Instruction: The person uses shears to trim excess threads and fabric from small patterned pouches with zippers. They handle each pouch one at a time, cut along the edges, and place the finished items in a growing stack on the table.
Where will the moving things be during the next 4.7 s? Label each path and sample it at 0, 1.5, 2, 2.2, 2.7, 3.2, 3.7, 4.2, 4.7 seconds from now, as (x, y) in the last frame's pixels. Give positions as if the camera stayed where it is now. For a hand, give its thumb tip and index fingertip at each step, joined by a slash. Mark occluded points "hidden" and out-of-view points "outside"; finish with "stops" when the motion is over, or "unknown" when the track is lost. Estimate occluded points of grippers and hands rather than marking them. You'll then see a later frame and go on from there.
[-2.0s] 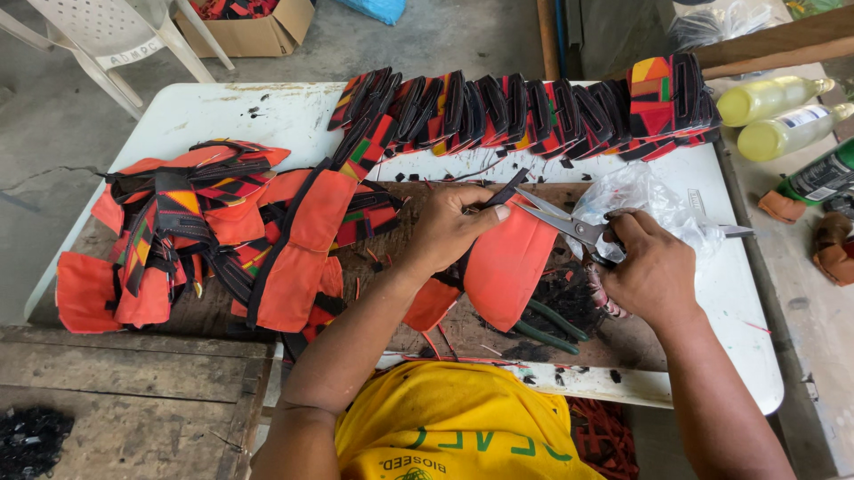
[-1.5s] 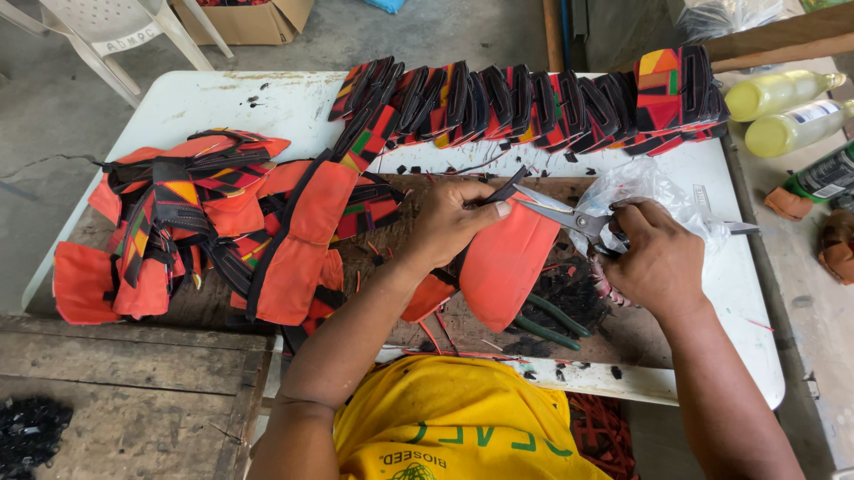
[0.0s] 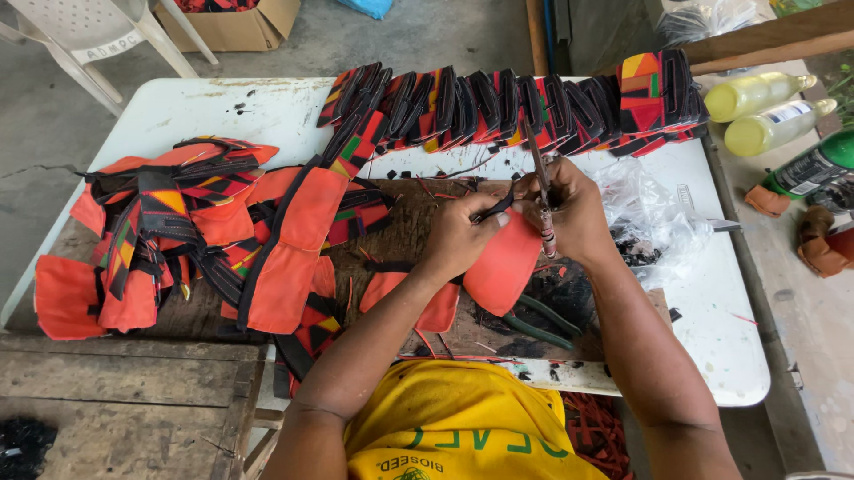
metal shears with cloth-wrapped handles: (544, 195) (566, 216) (555, 193) (584, 171) (585, 182) (573, 182) (546, 194) stops
patterned zipper pouch with orange lining: (496, 264) (494, 274) (486, 229) (498, 215) (520, 243) (509, 199) (488, 189) stops
left hand: (507, 216)/(502, 204) (499, 227)/(495, 222) (476, 180)/(468, 174) (429, 219)/(437, 185) (478, 288)/(491, 279) (489, 223)/(496, 212) (478, 213)/(481, 191) (478, 214)/(462, 168) (480, 218)/(480, 192)
right hand: (519, 204)/(539, 190) (595, 227)/(599, 211) (511, 232)/(535, 222) (532, 202)/(554, 193) (538, 201)/(558, 197) (531, 204)/(531, 193) (516, 218)/(519, 207) (510, 222)/(522, 206) (506, 225)/(516, 203)

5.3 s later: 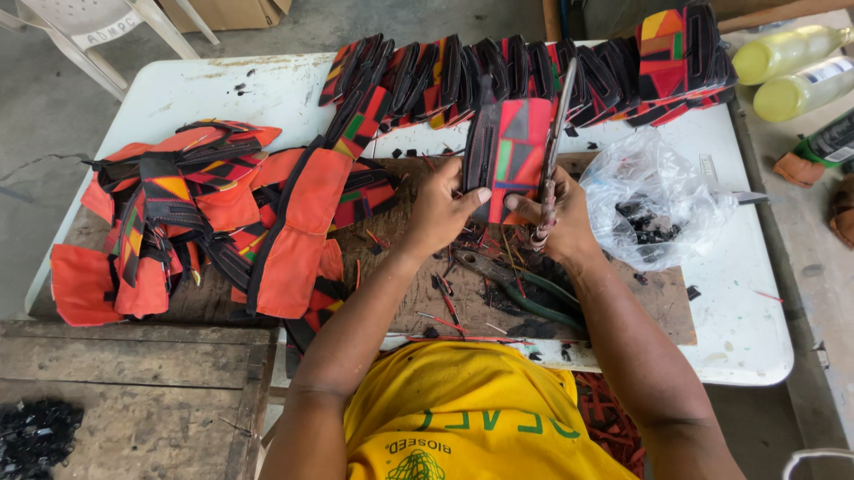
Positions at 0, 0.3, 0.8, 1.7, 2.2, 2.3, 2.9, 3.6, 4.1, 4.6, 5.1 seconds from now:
metal shears with cloth-wrapped handles: (550, 167) (557, 174) (555, 162) (552, 162) (570, 169) (567, 166) (557, 173) (551, 159) (553, 160) (553, 166) (547, 165)
patterned zipper pouch with orange lining: (508, 160) (516, 159) (506, 161) (505, 161) (527, 151) (523, 153) (511, 162) (500, 150) (500, 151) (504, 154) (492, 154)
left hand: (488, 192)/(485, 164) (491, 194)/(487, 163) (488, 196)/(488, 170) (488, 198)/(485, 166) (494, 186)/(494, 162) (494, 173)/(493, 153) (485, 151)/(488, 149) (491, 181)/(485, 158) (491, 184)/(485, 156) (476, 136)/(485, 125) (465, 122)/(469, 131)
right hand: (510, 201)/(524, 179) (512, 200)/(525, 176) (516, 198)/(528, 175) (513, 195)/(525, 174) (519, 194)/(535, 163) (518, 192)/(535, 161) (514, 201)/(533, 176) (516, 193)/(524, 174) (512, 195)/(521, 175) (505, 200)/(521, 177) (504, 206)/(517, 184)

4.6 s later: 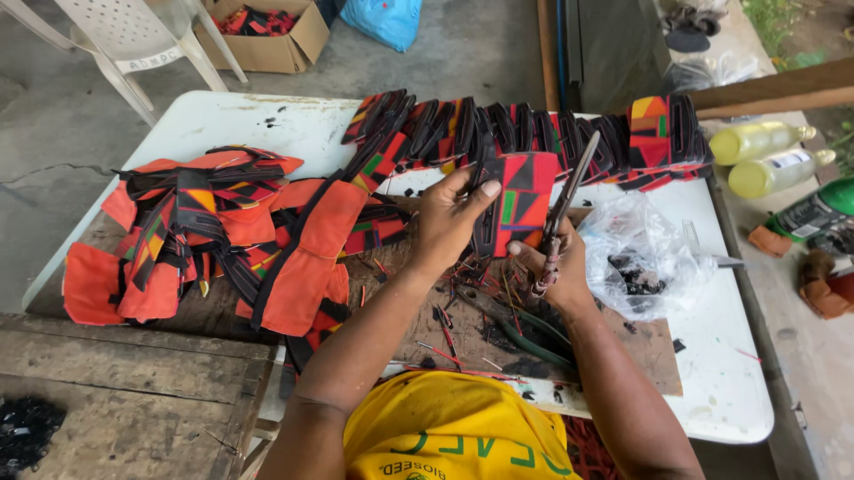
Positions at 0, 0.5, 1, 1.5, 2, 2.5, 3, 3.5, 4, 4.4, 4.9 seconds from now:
metal shears with cloth-wrapped handles: (558, 217) (552, 216) (549, 214) (529, 234) (518, 242) (512, 244) (530, 239) (525, 235) (541, 243) (533, 252) (531, 255)
patterned zipper pouch with orange lining: (515, 203) (503, 202) (510, 202) (453, 235) (446, 249) (446, 251) (428, 243) (430, 247) (423, 197) (416, 203) (411, 203)
left hand: (493, 184)/(501, 175) (482, 172)/(485, 180) (485, 181)/(491, 175) (482, 195)/(495, 173) (478, 216)/(493, 186) (476, 218)/(493, 190) (457, 199)/(466, 162) (463, 208)/(466, 161) (432, 216)/(434, 212) (437, 233)/(441, 235) (433, 234)/(431, 239)
right hand: (512, 244)/(528, 225) (510, 249)/(523, 230) (505, 245)/(519, 228) (512, 253)/(508, 227) (500, 258)/(511, 257) (493, 264)/(494, 227) (527, 252)/(546, 239) (537, 250)/(547, 242) (553, 265)/(557, 241) (548, 277)/(552, 251) (544, 280)/(548, 254)

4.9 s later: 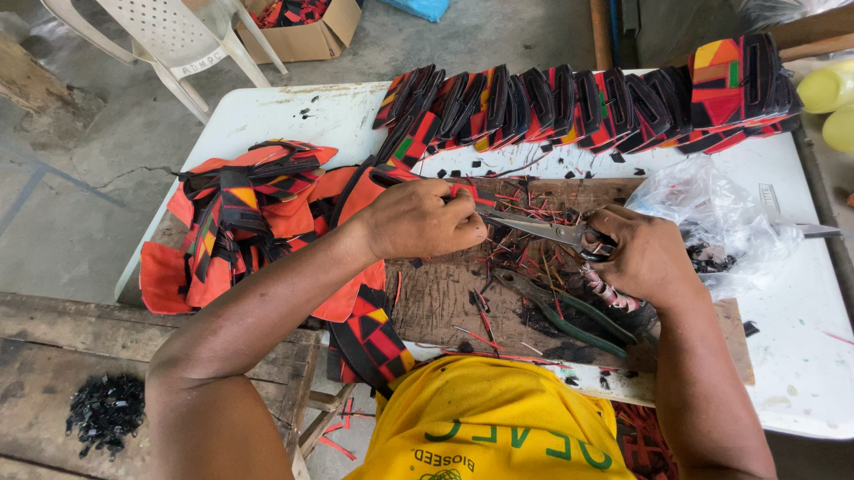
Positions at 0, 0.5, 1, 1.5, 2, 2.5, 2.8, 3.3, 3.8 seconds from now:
metal shears with cloth-wrapped handles: (574, 236) (588, 235) (574, 242) (566, 226) (547, 230) (554, 229) (554, 224) (563, 229) (578, 252)
patterned zipper pouch with orange lining: (436, 188) (439, 194) (441, 195) (441, 266) (438, 267) (448, 244) (453, 247) (439, 274) (506, 313)
left hand: (462, 219)/(460, 225) (464, 232)/(464, 236) (459, 236)/(461, 239) (466, 223)/(452, 208) (467, 229)/(456, 212) (458, 198)/(446, 187) (461, 200)/(449, 188) (478, 233)/(463, 222) (546, 287)/(540, 250)
right hand: (591, 262)/(594, 233) (586, 263)/(603, 240) (573, 268)/(594, 243) (588, 250)/(604, 219) (571, 249)/(584, 231) (574, 247)/(593, 218) (578, 244)/(593, 218) (575, 253)/(593, 228) (693, 256)/(714, 237)

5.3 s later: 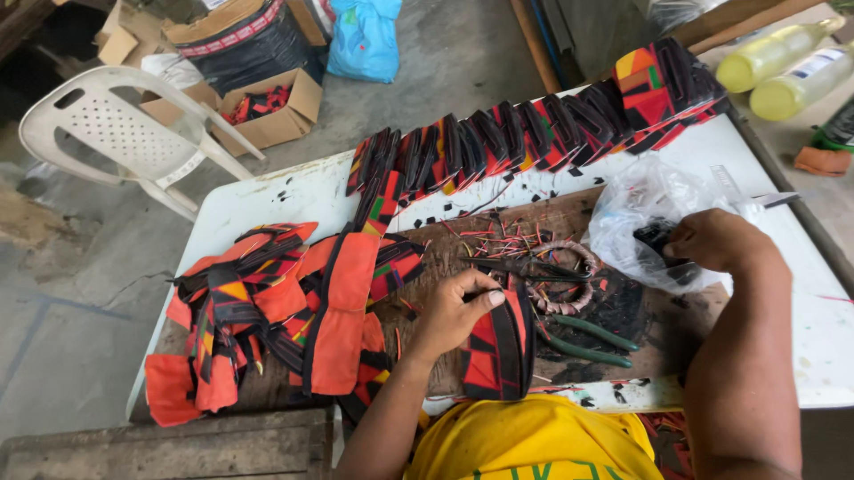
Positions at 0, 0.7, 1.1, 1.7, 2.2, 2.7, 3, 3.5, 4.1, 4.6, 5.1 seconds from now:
patterned zipper pouch with orange lining: (499, 339) (496, 326) (485, 339) (482, 345) stops
small black zipper slider: hidden (520, 267) (506, 278) (500, 279) (499, 280) (497, 281) (498, 285) (501, 283) (502, 287) stops
right hand: (668, 254)/(673, 245) (530, 268)/(529, 258) (513, 277)/(511, 267) (510, 281)/(505, 271) (508, 284)/(502, 275) (509, 289)/(498, 279) (510, 292)/(502, 285) (518, 289)/(514, 283) (514, 290)/(512, 268) stops

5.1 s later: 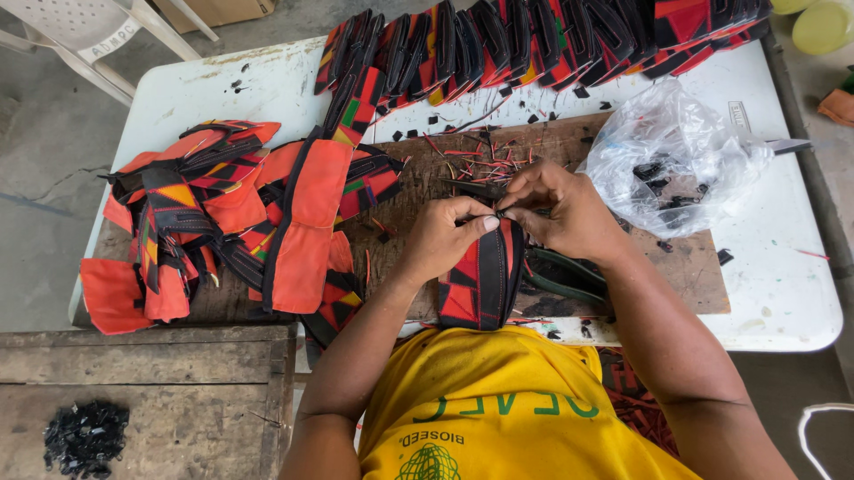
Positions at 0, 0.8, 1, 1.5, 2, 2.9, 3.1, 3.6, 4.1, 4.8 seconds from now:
patterned zipper pouch with orange lining: (480, 273) (479, 252) (446, 202) (487, 254) (496, 274) stops
small black zipper slider: (500, 213) hidden hidden hidden (499, 203) (503, 204) (503, 206) (509, 220) (512, 234) (508, 222)
left hand: (495, 222)/(493, 216) (467, 197)/(468, 193) (396, 141)/(398, 139) (450, 181)/(457, 177) (484, 209)/(491, 209) (486, 210)/(493, 211) (486, 211)/(493, 211) (498, 226)/(500, 227) (495, 236)/(499, 237) (495, 233)/(498, 233)
right hand: (515, 216)/(518, 190) (532, 245)/(507, 212) (530, 224)/(512, 207) (527, 196)/(516, 190) (516, 215)/(509, 196) (517, 214)/(513, 193) (515, 221)/(504, 187) (519, 239)/(503, 188) (520, 246)/(501, 206) (521, 240)/(505, 206)

